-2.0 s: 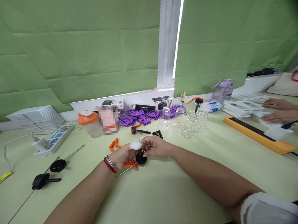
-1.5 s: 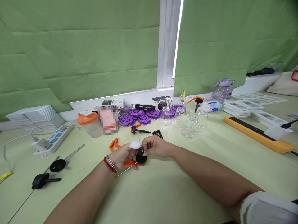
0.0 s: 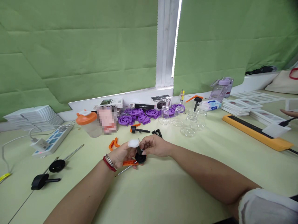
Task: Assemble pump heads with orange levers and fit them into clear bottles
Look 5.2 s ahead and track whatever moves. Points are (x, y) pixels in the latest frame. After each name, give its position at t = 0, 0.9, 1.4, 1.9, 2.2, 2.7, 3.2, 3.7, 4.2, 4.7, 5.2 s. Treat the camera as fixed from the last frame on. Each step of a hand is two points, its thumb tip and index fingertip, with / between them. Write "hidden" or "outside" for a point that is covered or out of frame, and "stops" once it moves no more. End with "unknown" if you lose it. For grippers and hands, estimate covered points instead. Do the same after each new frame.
black pump head with orange lever: (140, 157) (139, 157) (137, 139) (139, 122) (138, 126) stops
black pump head with tube: (58, 166) (58, 166) (58, 166) (58, 166) (58, 166) hidden hidden hidden (101, 140) (95, 137) (127, 143)
orange lever: (117, 144) (117, 144) (117, 144) (117, 144) (117, 144) (117, 144) (117, 144) (117, 144) (117, 144) (116, 145) (155, 130)
left hand: (141, 142)/(149, 149) (140, 141)/(147, 148) (148, 154)/(136, 127) (98, 137)/(92, 131) (90, 148)/(90, 146) unknown
right hand: (142, 156)/(142, 150) (142, 155)/(142, 148) (139, 145)/(142, 149) (149, 125)/(150, 125) (150, 128)/(151, 128) (150, 128)/(152, 129) (147, 128)/(147, 130) (126, 137)/(130, 144) (128, 127)/(129, 136) (125, 145)/(127, 147) (159, 136)/(160, 141)

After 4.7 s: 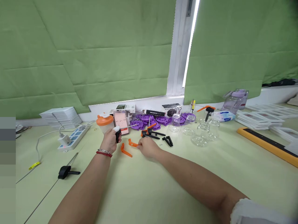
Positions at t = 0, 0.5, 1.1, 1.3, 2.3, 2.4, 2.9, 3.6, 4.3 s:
black pump head with tube: (118, 135) (148, 142) (161, 143) (161, 143) (147, 137) stops
orange lever: (133, 144) (172, 134) (167, 143) (167, 144) (154, 133) (153, 133) stops
left hand: (120, 127)/(119, 129) (148, 136)/(147, 138) (163, 153)/(160, 146) (163, 153)/(161, 147) (141, 133)/(146, 134) (142, 133)/(146, 134) (142, 134)/(145, 135) (143, 134)/(146, 136) (143, 134)/(145, 138)
right hand: (138, 147)/(140, 149) (172, 141)/(172, 146) (171, 153)/(172, 159) (171, 154)/(171, 160) (160, 153)/(153, 152) (156, 153)/(152, 153) (152, 155)/(153, 155) stops

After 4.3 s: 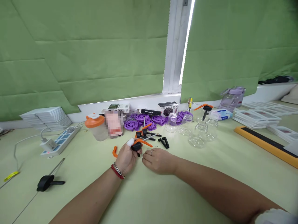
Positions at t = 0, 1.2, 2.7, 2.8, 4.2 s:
black pump head with tube: (136, 147) (151, 160) (152, 166) (148, 153) (138, 146)
orange lever: (143, 142) (159, 158) hidden (150, 147) (140, 137)
black angled nozzle: (162, 142) (162, 142) (162, 142) (161, 142) (153, 149)
left hand: (136, 138)/(138, 142) (151, 148)/(156, 153) (157, 164)/(158, 163) (152, 152)/(153, 154) (148, 152)/(143, 143)
right hand: (147, 162)/(145, 162) (151, 142)/(151, 142) (151, 163)/(140, 157) (155, 146)/(150, 138) (155, 150)/(152, 152)

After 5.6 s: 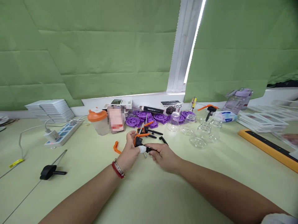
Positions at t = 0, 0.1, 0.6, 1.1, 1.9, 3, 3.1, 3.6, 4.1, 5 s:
black pump head with tube: (139, 142) (138, 139) (143, 138) (146, 145) (146, 143) (134, 132) (135, 133) (150, 157) (146, 153) (146, 155)
orange lever: (142, 135) (140, 135) (140, 145) hidden hidden (129, 137) (130, 138) hidden hidden hidden
black angled nozzle: (150, 149) (149, 147) (150, 153) (153, 159) (154, 159) (141, 144) (141, 145) (153, 171) (150, 165) (150, 163)
left hand: (144, 147)/(139, 133) (147, 148)/(138, 132) (156, 160)/(141, 127) (158, 170)/(145, 130) (157, 168)/(149, 134) (147, 150)/(137, 125) (147, 151)/(139, 126) (160, 184)/(155, 152) (156, 175)/(152, 147) (154, 176)/(156, 151)
right hand: (152, 152)/(143, 147) (149, 151)/(143, 146) (149, 148)/(145, 146) (149, 150)/(145, 148) (151, 151)/(145, 150) (155, 139)/(153, 138) (158, 140)/(154, 140) (157, 143)/(158, 148) (158, 145)/(156, 146) (151, 160)/(151, 163)

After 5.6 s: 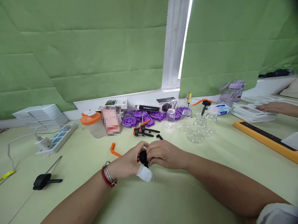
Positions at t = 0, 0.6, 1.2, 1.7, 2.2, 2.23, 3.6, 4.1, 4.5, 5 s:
left hand: (152, 180)/(153, 152) (151, 177)/(153, 151) (150, 175)/(152, 151) (150, 174)/(151, 151) (150, 175)/(151, 152) (150, 175)/(151, 152) (153, 174)/(150, 152) (153, 174)/(149, 150) stops
right hand: (148, 163)/(149, 165) (148, 161)/(149, 162) (150, 158)/(150, 162) (150, 158)/(151, 162) (150, 159)/(149, 160) (150, 159)/(149, 161) (150, 158)/(149, 158) (148, 158)/(149, 161) stops

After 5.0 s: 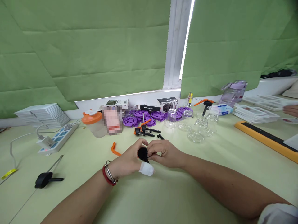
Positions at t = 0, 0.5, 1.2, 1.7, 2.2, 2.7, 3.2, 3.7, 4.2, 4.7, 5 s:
black pump head with tube: (142, 154) (142, 152) (143, 152) (142, 152) (143, 151) (144, 150) (152, 122) (152, 127) stops
black pump head with tube: (44, 180) (44, 180) (44, 180) (44, 180) (44, 180) (44, 180) (44, 180) (44, 180) (54, 180) (63, 180) (87, 167)
black angled nozzle: (146, 161) (146, 159) (147, 159) (146, 160) (147, 160) (150, 160) (160, 126) (164, 132) stops
left hand: (155, 171)/(150, 149) (154, 168)/(148, 146) (154, 170)/(149, 147) (154, 171)/(149, 147) (154, 172)/(149, 147) (154, 165)/(146, 137) (139, 143)/(133, 127) (139, 149)/(138, 134) unknown
right hand: (149, 157)/(149, 160) (148, 155)/(149, 158) (148, 156)/(147, 158) (149, 156)/(146, 160) (149, 156)/(149, 159) (146, 154)/(149, 160) (162, 128)/(162, 128) (163, 132)/(164, 133) (164, 131)/(162, 130) (145, 150)/(136, 147) (122, 166)/(123, 166)

